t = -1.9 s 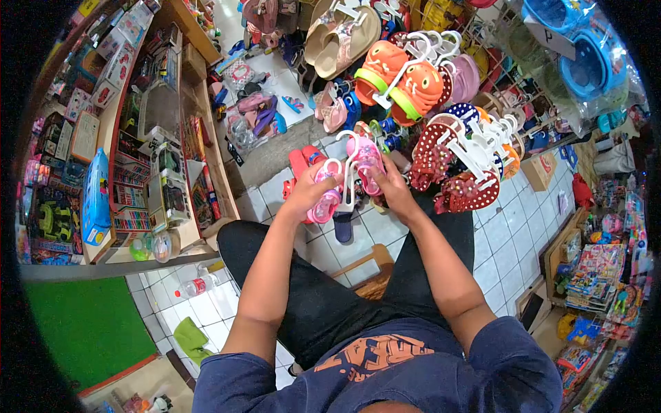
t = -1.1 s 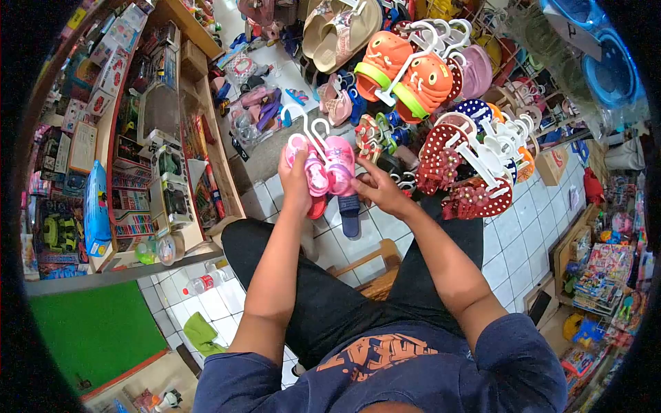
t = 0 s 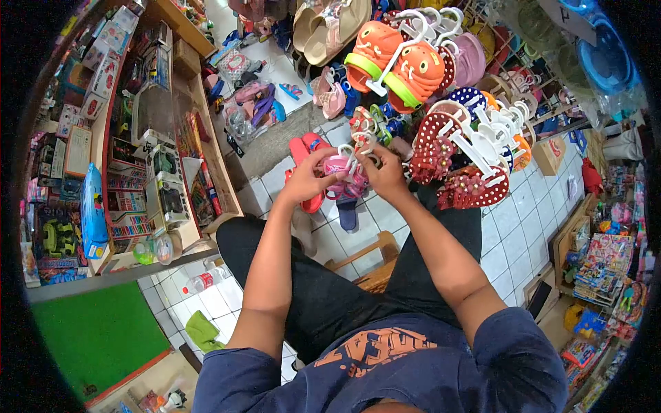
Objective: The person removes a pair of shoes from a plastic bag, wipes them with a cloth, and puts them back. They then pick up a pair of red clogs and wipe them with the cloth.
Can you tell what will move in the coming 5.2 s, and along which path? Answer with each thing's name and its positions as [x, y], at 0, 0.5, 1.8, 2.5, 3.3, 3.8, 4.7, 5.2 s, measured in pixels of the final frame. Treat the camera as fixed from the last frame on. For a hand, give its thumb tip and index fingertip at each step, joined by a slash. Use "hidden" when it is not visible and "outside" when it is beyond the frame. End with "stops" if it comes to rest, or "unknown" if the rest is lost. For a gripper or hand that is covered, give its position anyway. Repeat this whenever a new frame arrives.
pink children's sandals on white hanger: [346, 178] [344, 176] [318, 117] [350, 92] [358, 103] [363, 101] [377, 89] [377, 90]
left hand: [343, 175]/[344, 156] [338, 160]/[336, 157] [307, 150]/[283, 126] [302, 113]/[295, 100] [331, 117]/[333, 95] [317, 111]/[305, 91] [409, 77]/[401, 30] [402, 82]/[368, 25]
right hand: [357, 155]/[359, 155] [356, 167]/[357, 161] [322, 110]/[330, 112] [395, 38]/[417, 34] [382, 60]/[403, 57] [483, 86]/[486, 73] [436, 27]/[441, 21] [411, 26]/[420, 21]

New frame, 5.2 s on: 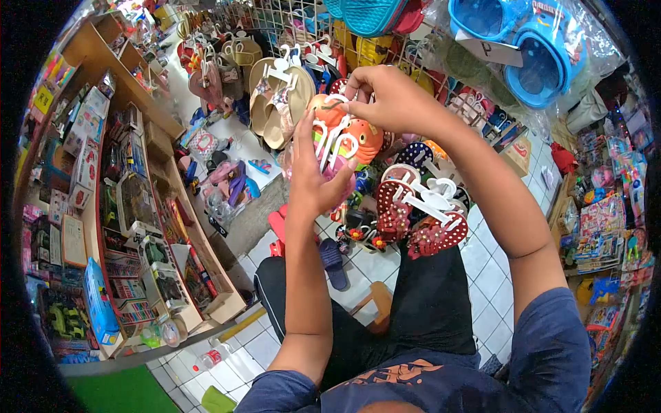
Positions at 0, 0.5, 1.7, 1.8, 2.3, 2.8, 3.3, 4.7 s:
pink children's sandals on white hanger: [333, 168] [330, 167] [321, 170] [320, 171] [325, 174] stops
left hand: [352, 159]/[311, 112] [355, 191]/[297, 134] [335, 198]/[286, 150] [334, 199]/[284, 152] [305, 188]/[295, 169] [297, 192]/[294, 192] [301, 197]/[296, 196] [255, 241]/[247, 236]
right hand: [348, 106]/[356, 96] [331, 111]/[344, 113] [322, 271]/[324, 261] [326, 277]/[330, 269] [349, 268]/[353, 263] [342, 270]/[356, 264] [342, 269]/[351, 265] [292, 259]/[296, 263]

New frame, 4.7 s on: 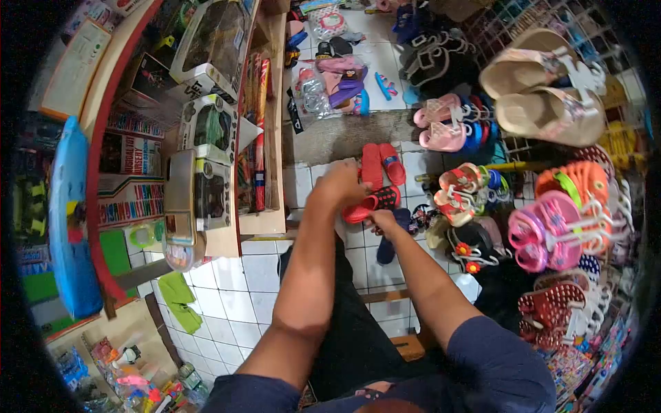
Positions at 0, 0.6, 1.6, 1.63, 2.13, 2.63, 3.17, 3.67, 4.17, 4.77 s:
grey cartoon clogs in clear plastic bag: [312, 91] [312, 91] [384, 207] [386, 210] [416, 245] [403, 239] [395, 240] [375, 221] [359, 205] [363, 237]
left hand: [369, 189]/[355, 170] [357, 137]/[334, 110] [357, 159]/[328, 140] [359, 161]/[331, 146] [367, 203]/[377, 230] [385, 298]/[396, 267] [384, 254]/[395, 234] [387, 266]/[411, 248] [391, 274]/[409, 226] [349, 253]/[371, 232]
right hand: [366, 212]/[367, 218] [342, 179]/[337, 184] [413, 225]/[406, 218] [417, 228]/[409, 222] [482, 319]/[468, 295] [459, 330]/[443, 308] [472, 305]/[457, 288] [445, 300]/[431, 296] [414, 297]/[416, 300] [412, 249]/[421, 246]

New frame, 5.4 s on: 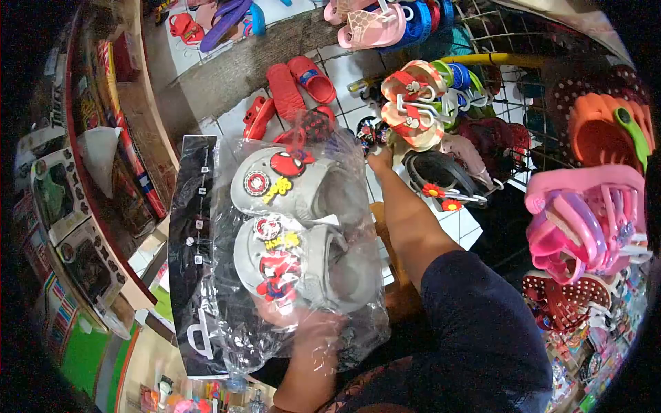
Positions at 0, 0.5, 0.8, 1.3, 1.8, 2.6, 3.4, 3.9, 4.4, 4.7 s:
grey cartoon clogs in clear plastic bag: [289, 237] [251, 259] [241, 280] [287, 282] [316, 234] [303, 342] [316, 349] [368, 375] [469, 341] [469, 335]
pale yellow cloth: [376, 152] [373, 177] [352, 226] [477, 337] outside [385, 386] outside [452, 381] [429, 333] [425, 331]
left hand: [249, 271]/[273, 228] [215, 282]/[227, 237] [220, 292]/[218, 232] [277, 282]/[290, 242] [278, 287]/[313, 260] [288, 363]/[325, 341] [281, 351]/[385, 325] [297, 351]/[365, 304] [459, 388]/[469, 383] [434, 399]/[472, 398]
right hand: [367, 152]/[372, 146] [371, 182]/[375, 176] [392, 214]/[397, 205] [469, 349]/[519, 330] outside [346, 385]/[347, 393] outside [440, 412]/[467, 354] [491, 307]/[472, 285] [481, 293]/[469, 262]

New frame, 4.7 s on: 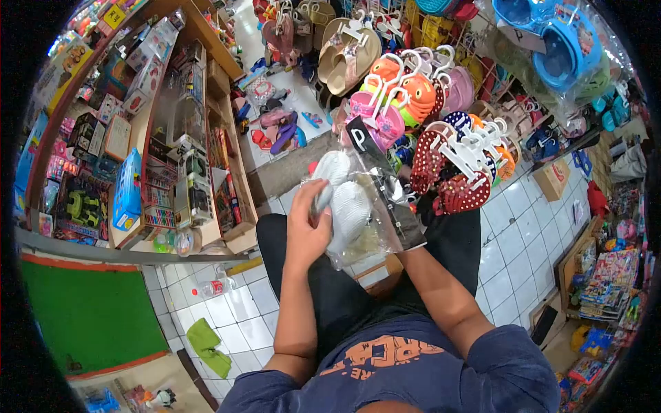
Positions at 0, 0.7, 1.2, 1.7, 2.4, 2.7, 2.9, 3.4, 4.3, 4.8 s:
grey cartoon clogs in clear plastic bag: [359, 201] [317, 207] [310, 214] [311, 222] [306, 209] [326, 248] [340, 269] [447, 273] [450, 274] [467, 271]
pale yellow cloth: [364, 244] [347, 179] [321, 226] [328, 172] [370, 219] [349, 204] [395, 226] [502, 256] [489, 270] [539, 271]
left hand: [327, 212]/[328, 182] [300, 199]/[315, 181] [297, 205]/[315, 183] [299, 189]/[313, 168] [281, 211]/[289, 196] [318, 211]/[338, 190] [344, 231]/[361, 219] [373, 228]/[386, 228] [464, 277]/[476, 241] [471, 280]/[482, 233]
right hand: [374, 193]/[361, 180] [364, 205]/[353, 168] [339, 250]/[308, 228] [345, 208]/[326, 175] [389, 243]/[379, 215] [373, 234]/[357, 189] [388, 277]/[390, 212] [478, 285]/[495, 249] [482, 299]/[480, 268] [529, 285]/[537, 268]

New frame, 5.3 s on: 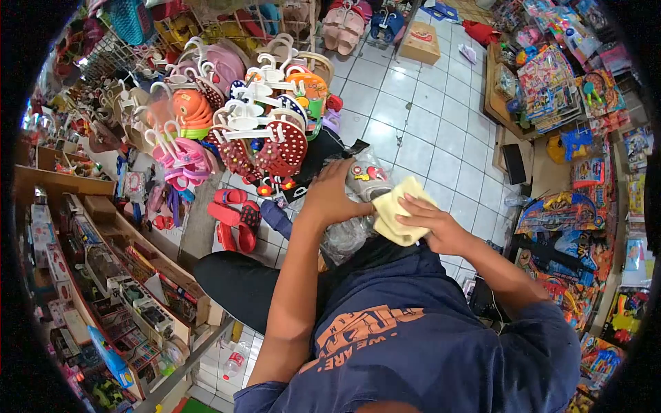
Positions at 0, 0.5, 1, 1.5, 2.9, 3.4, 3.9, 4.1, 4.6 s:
grey cartoon clogs in clear plastic bag: [356, 204] [355, 218] [365, 205] [354, 208] [379, 201] [383, 197] [376, 210] [378, 211] [369, 203]
pale yellow cloth: [401, 212] [369, 179] [445, 158] [396, 207] [430, 180] [415, 127] [423, 212] [441, 146] [403, 216]
left hand: [369, 207]/[350, 158] [370, 215]/[361, 164] [373, 212]/[354, 159] [366, 209]/[349, 159] [360, 182]/[370, 161] [357, 188]/[363, 163] [365, 199]/[371, 168] [372, 213]/[374, 167] [364, 227]/[369, 167]
right hand: [426, 228]/[401, 213] [400, 198]/[367, 174] [445, 179]/[440, 158] [423, 226]/[388, 212] [441, 174]/[434, 168] [421, 156]/[419, 137] [436, 218]/[424, 203] [440, 175]/[432, 149] [424, 235]/[403, 225]

